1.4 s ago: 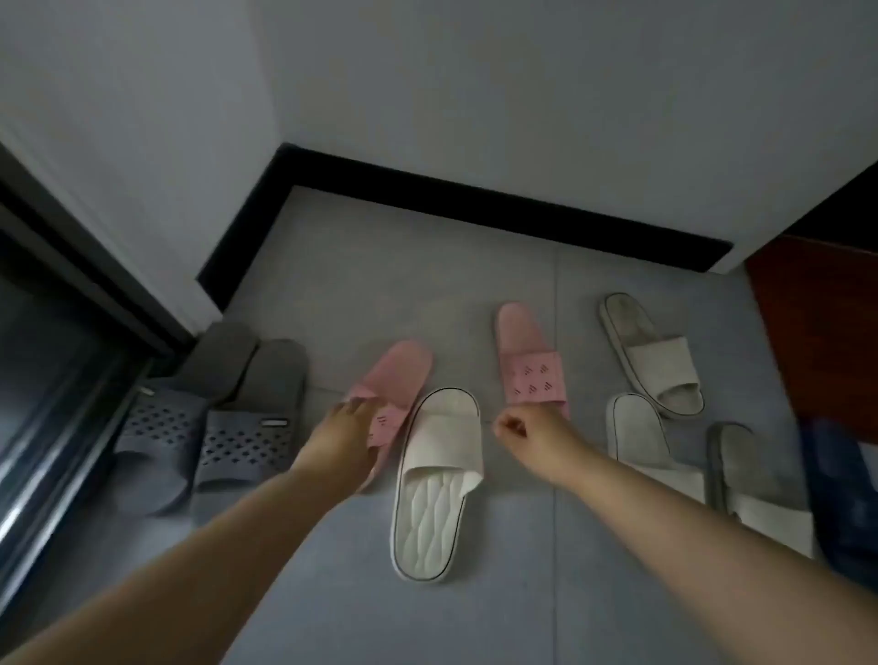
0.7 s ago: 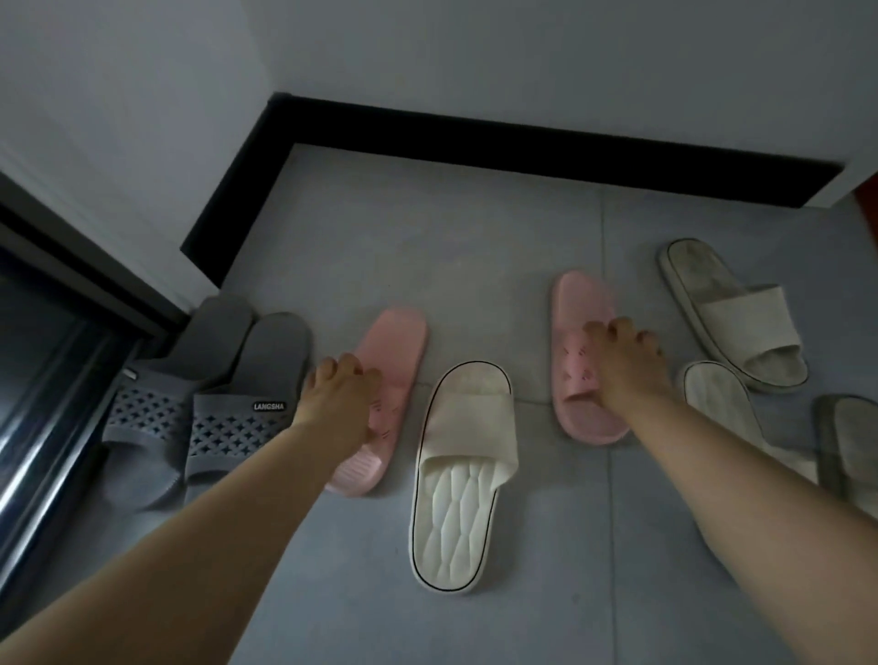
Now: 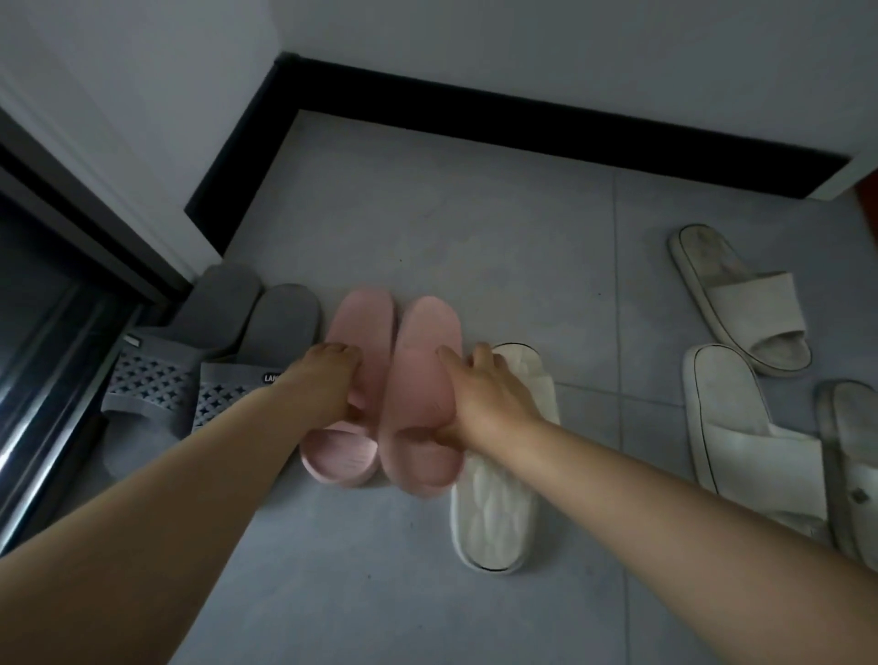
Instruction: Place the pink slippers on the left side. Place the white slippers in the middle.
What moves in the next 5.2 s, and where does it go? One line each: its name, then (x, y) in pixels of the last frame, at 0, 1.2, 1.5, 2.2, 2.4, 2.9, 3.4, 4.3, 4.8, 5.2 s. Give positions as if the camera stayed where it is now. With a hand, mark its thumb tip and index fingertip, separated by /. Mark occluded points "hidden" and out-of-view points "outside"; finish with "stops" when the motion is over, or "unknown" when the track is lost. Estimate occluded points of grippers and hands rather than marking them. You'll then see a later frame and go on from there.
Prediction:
pink slipper: (421, 395) (459, 391) (459, 391) (459, 391) (459, 391) (459, 391) (459, 391) (459, 391) (459, 391) hidden
white slipper with black trim: (499, 463) (499, 463) (615, 460) (634, 471) (622, 456) (613, 441) (585, 414) stops
white slipper with black trim: (752, 452) (752, 452) (754, 457) (761, 483) (756, 472) (710, 457) (692, 454) (650, 450) (643, 437) (643, 437)
worn off-white slipper: (741, 300) (741, 300) (741, 300) (741, 300) (741, 300) (741, 300) (732, 299) (724, 377) (782, 462) (753, 454)
left hand: (373, 421)/(355, 369) (623, 460)/(617, 369) (616, 452)/(607, 387) (680, 479)/(640, 404) (672, 460)/(626, 390) (668, 438)/(633, 384) (706, 441)/(745, 403) (705, 439)/(707, 406) (871, 507)/(871, 457) outside
right hand: (434, 429)/(437, 348) outside/(848, 533) (790, 501)/(767, 436) (780, 451)/(747, 443) (755, 455)/(787, 462) (708, 469)/(699, 454) (812, 347)/(778, 281) (797, 437)/(769, 361) outside outside

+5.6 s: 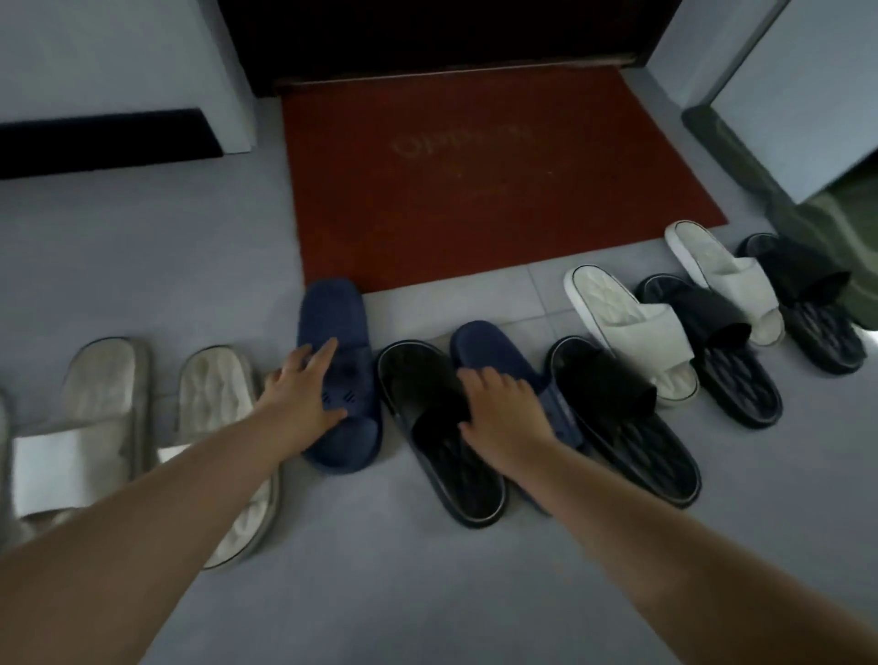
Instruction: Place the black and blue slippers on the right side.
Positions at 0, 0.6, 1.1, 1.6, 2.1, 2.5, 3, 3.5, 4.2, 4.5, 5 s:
navy blue slipper: (339, 374) (343, 373) (410, 353) (391, 336) (391, 336) (391, 336) (391, 336) (392, 361) (493, 379) (534, 417) (526, 394)
navy blue slipper: (519, 404) (519, 404) (519, 404) (519, 404) (519, 404) (519, 404) (519, 404) (519, 404) (577, 349) (585, 377) (599, 388)
black slipper with white trim: (440, 432) (503, 371) (755, 466) (762, 438) (539, 387) (444, 533) (415, 546) (421, 538) (421, 538) (421, 538) (427, 547)
black slipper with white trim: (624, 418) (624, 418) (624, 418) (629, 421) (466, 413) (359, 571) (326, 567) (331, 544) stops
left hand: (348, 409)/(329, 336) (361, 410)/(330, 336) (465, 373)/(433, 311) (625, 419)/(587, 353) (435, 395)/(413, 321) (339, 577)/(341, 471) (333, 570)/(357, 445) (417, 406)/(395, 334) (486, 395)/(465, 377) (526, 412)/(495, 396) (432, 511)/(348, 472)
right hand: (461, 415)/(461, 370) (563, 345)/(540, 289) (811, 451)/(792, 394) (822, 417)/(797, 357) (570, 359)/(554, 312) (452, 492)/(440, 447) (443, 542)/(430, 464) (572, 495)/(557, 441) (616, 386)/(596, 344) (607, 411)/(576, 365) (601, 419)/(557, 351)

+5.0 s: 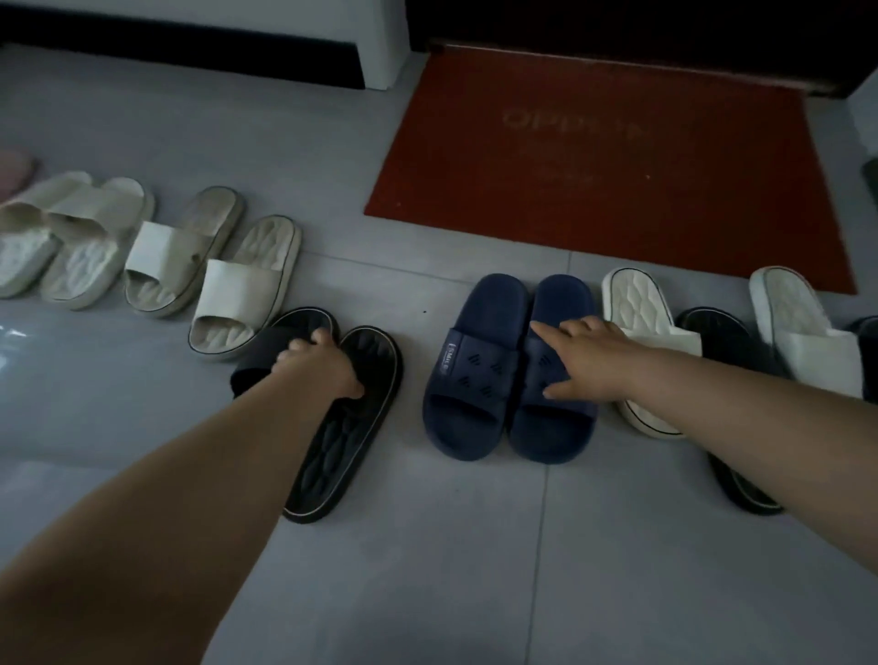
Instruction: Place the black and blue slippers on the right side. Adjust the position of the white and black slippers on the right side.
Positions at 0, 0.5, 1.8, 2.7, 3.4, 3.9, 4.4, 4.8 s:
navy blue slipper: (557, 367) (554, 367) (554, 326) stops
black slipper with white trim: (343, 422) (347, 416) (383, 327) stops
black slipper with white trim: (277, 363) (290, 364) (334, 306) stops
cream quilted slipper: (807, 343) (807, 343) (807, 343) (807, 343) (807, 343) (773, 376) (729, 362) (721, 360)
black quilted slipper: (734, 404) (734, 404) (734, 404) (749, 403) (821, 454) outside outside outside
left hand: (354, 391)/(310, 331) (314, 380)/(320, 316) (534, 386)/(573, 320) (692, 397)/(692, 316) (724, 398)/(713, 313) (808, 412)/(787, 353) (708, 382)/(695, 340) (697, 375)/(691, 341)
right hand: (538, 390)/(532, 316) (497, 375)/(506, 346) (755, 498)/(739, 440) (750, 411)/(749, 325) (851, 451)/(836, 371) outside outside outside

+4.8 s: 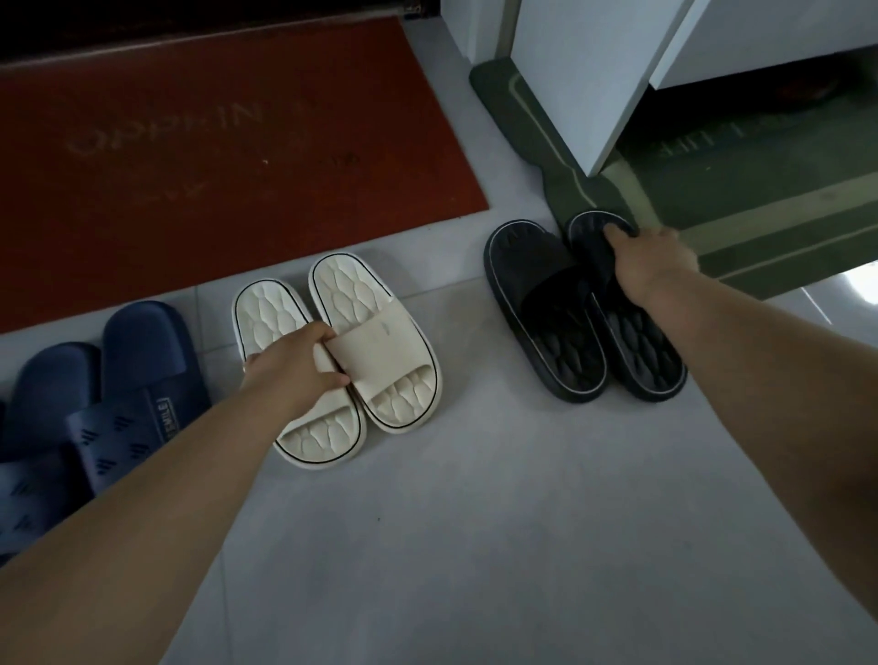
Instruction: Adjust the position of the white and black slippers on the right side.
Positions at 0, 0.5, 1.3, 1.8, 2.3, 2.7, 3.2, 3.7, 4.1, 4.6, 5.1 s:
cream quilted slipper: (298, 373) (276, 379) (276, 377) (269, 379) (267, 381) (267, 403) (302, 367) (381, 355) (380, 369) (382, 357) (380, 350)
cream quilted slipper: (375, 341) (359, 349) (355, 349) (355, 349) (345, 357) (356, 392) (292, 469) (341, 422) (313, 407) (298, 387) (299, 381)
black quilted slipper: (627, 304) (553, 305) (556, 283) (551, 290) (548, 298) stops
black quilted slipper: (545, 310) (545, 310) (495, 325) (485, 326) (479, 319) stops
left hand: (348, 374)/(333, 339) (327, 383)/(318, 345) (329, 381)/(318, 325) (287, 393)/(284, 324) (166, 474)/(163, 394) (154, 534)/(165, 438) (159, 519)/(162, 422) (276, 504)/(275, 428) (311, 430)/(264, 364) (283, 406)/(265, 363) (280, 402)/(280, 349)
right hand: (633, 264)/(611, 216) (567, 269)/(547, 223) (531, 282)/(539, 282) (508, 313)/(526, 277) (295, 399)/(278, 363) (307, 412)/(303, 381) (292, 416)/(294, 415) (368, 415)/(379, 382) (355, 395)/(350, 387) (354, 386)/(351, 334) (422, 361)/(406, 338)

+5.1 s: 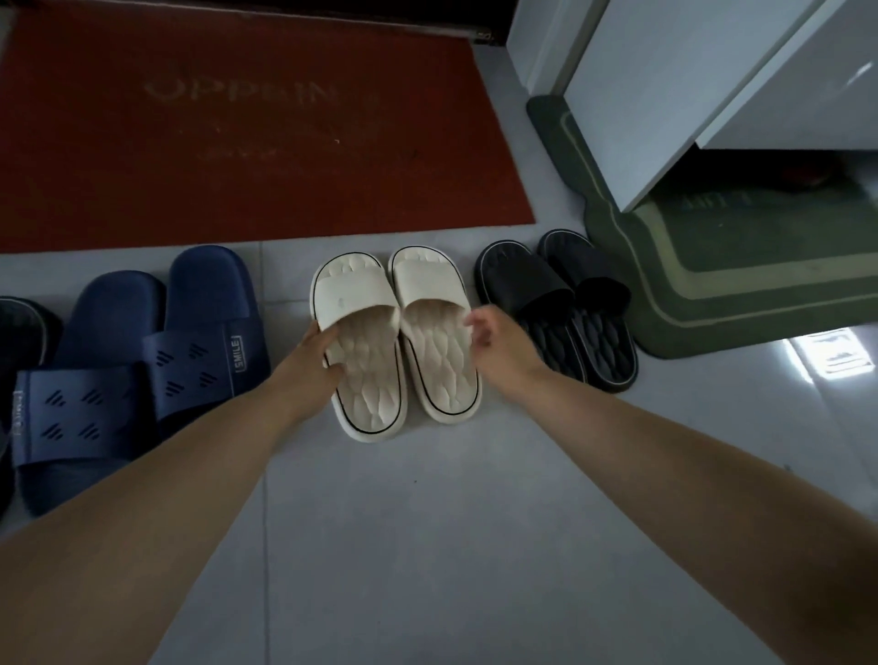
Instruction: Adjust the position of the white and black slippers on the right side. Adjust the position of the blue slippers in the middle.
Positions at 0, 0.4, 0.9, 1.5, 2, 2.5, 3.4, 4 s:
navy blue slipper: (85, 391) (85, 391) (85, 391) (94, 401) (102, 404) (118, 416) (237, 396) (210, 365)
navy blue slipper: (209, 350) (209, 350) (209, 350) (209, 350) (205, 366) (218, 417) (135, 429) (104, 403)
left hand: (342, 359)/(346, 312) (353, 372)/(345, 326) (391, 356)/(390, 301) (68, 455)/(60, 355) (47, 458)/(48, 349) (51, 445)/(77, 345) outside/(19, 371) (52, 428)/(84, 381)
right hand: (477, 343)/(463, 321) (544, 335)/(556, 302) (559, 333)/(560, 296) (226, 422)/(234, 377) (164, 410)/(189, 322) (113, 434)/(146, 411) (134, 393)/(163, 364) (110, 417)/(169, 342)

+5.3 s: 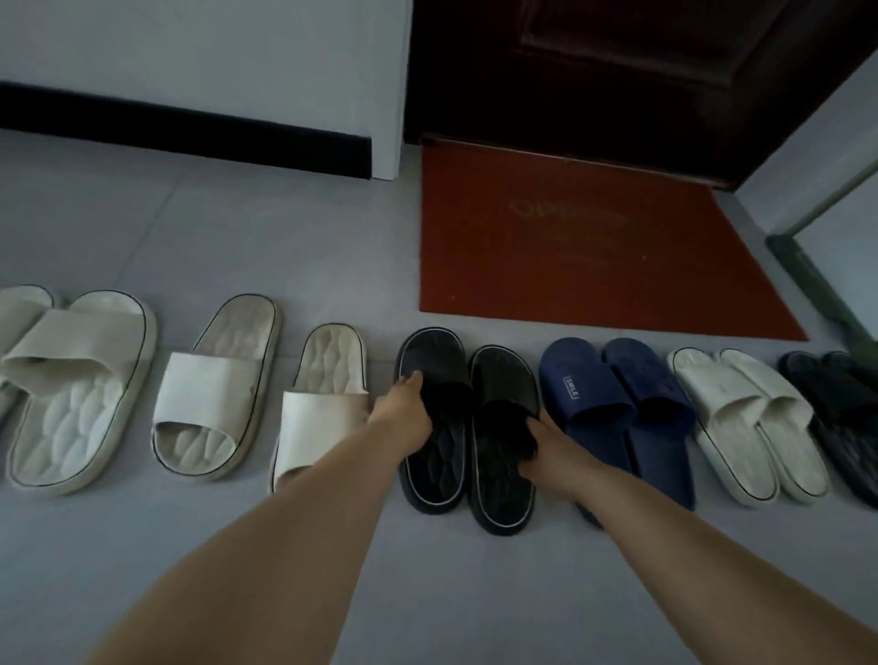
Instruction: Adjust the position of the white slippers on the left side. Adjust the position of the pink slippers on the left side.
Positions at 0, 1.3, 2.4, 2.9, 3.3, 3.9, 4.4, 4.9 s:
white slipper with black trim: (16, 336) (16, 336) outside outside outside outside outside outside
white slipper with black trim: (80, 389) (80, 389) (109, 391) (111, 389) (126, 394) (96, 388) (118, 393) (126, 401)
worn off-white slipper: (215, 387) (221, 380) (316, 437) (326, 413) (318, 406) (335, 409) stops
worn off-white slipper: (322, 409) (300, 397) (233, 408) (242, 407) (236, 424) (247, 413) stops
left hand: (414, 414)/(413, 366) (181, 414)/(184, 377) (32, 378)/(10, 374) (35, 369)/(2, 383) (44, 365)/(33, 384) outside/(6, 353) outside outside
right hand: (511, 464)/(510, 422) (263, 376)/(240, 341) (239, 416)/(260, 407) (259, 382)/(269, 399) (244, 408)/(273, 407) (210, 376)/(201, 367) outside/(12, 368) (6, 399)/(52, 375)

